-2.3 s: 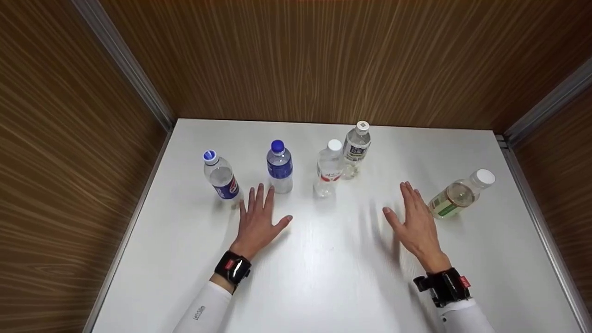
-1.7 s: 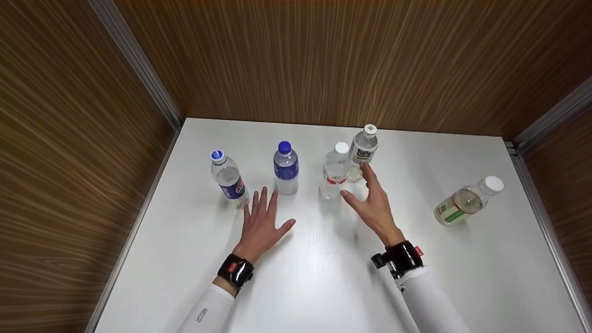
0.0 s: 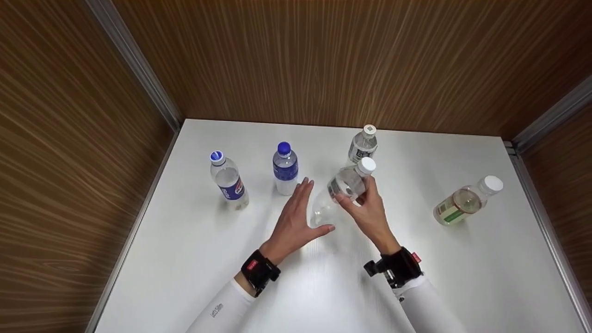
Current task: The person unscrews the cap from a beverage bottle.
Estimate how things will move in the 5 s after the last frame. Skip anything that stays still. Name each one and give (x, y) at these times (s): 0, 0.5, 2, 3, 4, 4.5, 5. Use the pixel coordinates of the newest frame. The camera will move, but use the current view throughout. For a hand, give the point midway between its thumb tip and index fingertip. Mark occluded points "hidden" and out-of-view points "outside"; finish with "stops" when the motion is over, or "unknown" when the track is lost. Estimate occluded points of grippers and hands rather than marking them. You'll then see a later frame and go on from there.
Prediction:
clear bottle with red and white label: (339, 193) (338, 196) (327, 203) (329, 216) (333, 226) (334, 227) (326, 212)
plain white bottle cap: (367, 166) (363, 174) (356, 184) (364, 203) (360, 211) (362, 214) (365, 200)
left hand: (327, 202) (339, 191) (335, 201) (339, 214) (346, 227) (348, 230) (331, 210)
right hand: (350, 182) (346, 190) (365, 187) (365, 197) (360, 206) (359, 208) (367, 194)

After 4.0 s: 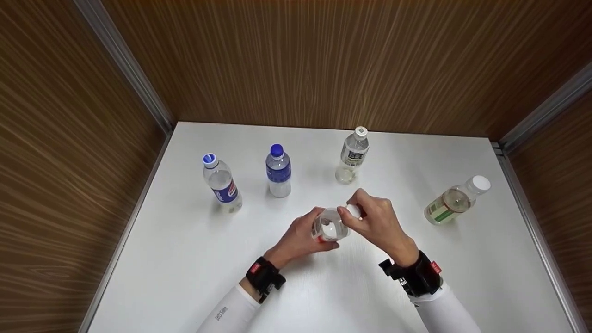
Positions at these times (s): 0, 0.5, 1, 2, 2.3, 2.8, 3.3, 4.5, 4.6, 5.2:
clear bottle with red and white label: (327, 227) (328, 228) (320, 213) (323, 221) (323, 221) (328, 223) (327, 224) (322, 221) stops
plain white bottle cap: (352, 212) (354, 215) (357, 200) (355, 206) (352, 207) (361, 207) (360, 210) (358, 207) (357, 207) (354, 210)
left hand: (339, 228) (341, 230) (324, 211) (331, 222) (331, 224) (334, 223) (336, 226) (326, 219) stops
right hand: (352, 207) (351, 209) (359, 195) (354, 204) (353, 206) (361, 198) (361, 202) (357, 201) (356, 202) (354, 209)

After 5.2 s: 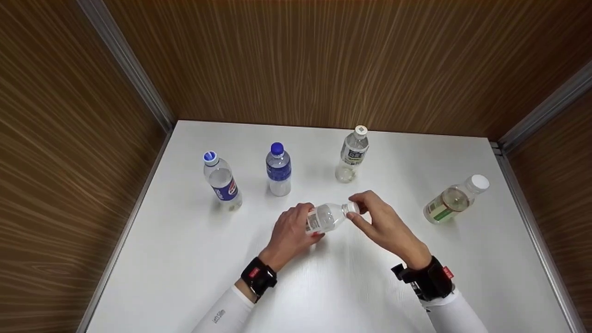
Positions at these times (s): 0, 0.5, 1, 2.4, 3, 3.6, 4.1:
plain white bottle cap: (353, 208) (358, 207) (357, 218) (356, 236) (354, 232) (352, 236) (352, 237)
right hand: (354, 207) (357, 206) (358, 218) (357, 234) (356, 231) (356, 237) (356, 237)

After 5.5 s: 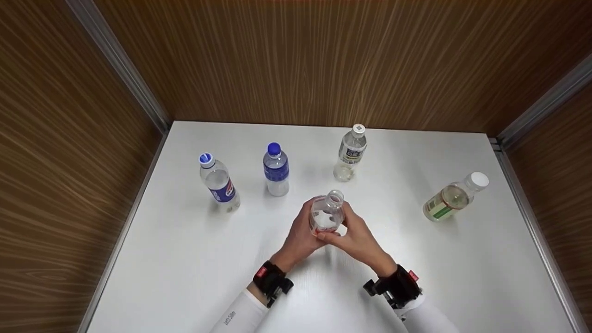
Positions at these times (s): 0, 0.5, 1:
clear bottle with red and white label: (326, 216) (327, 192) (319, 171)
left hand: (334, 213) (312, 218) (305, 221)
right hand: (329, 215) (331, 188) (323, 165)

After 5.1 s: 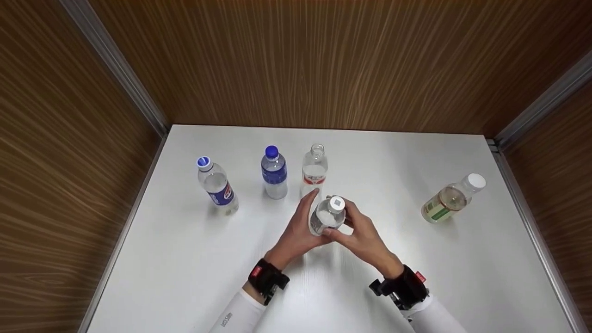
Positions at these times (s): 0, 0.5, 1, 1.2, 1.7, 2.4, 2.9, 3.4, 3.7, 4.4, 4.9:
clear bottle with navy and white label: (326, 217) (325, 216) (310, 217) (308, 221) (309, 223) (317, 232) (321, 240) (322, 247) (321, 251) (316, 227) (320, 229)
white bottle cap with printed top: (337, 203) (336, 205) (332, 203) (335, 210) (338, 213) (345, 222) (345, 232) (345, 238) (342, 241) (348, 215) (349, 219)
left hand: (332, 210) (333, 212) (322, 210) (321, 213) (322, 216) (333, 227) (336, 240) (336, 249) (336, 254) (330, 222) (333, 226)
right hand: (334, 212) (331, 214) (344, 204) (343, 204) (339, 208) (343, 219) (343, 229) (342, 236) (343, 239) (348, 207) (346, 212)

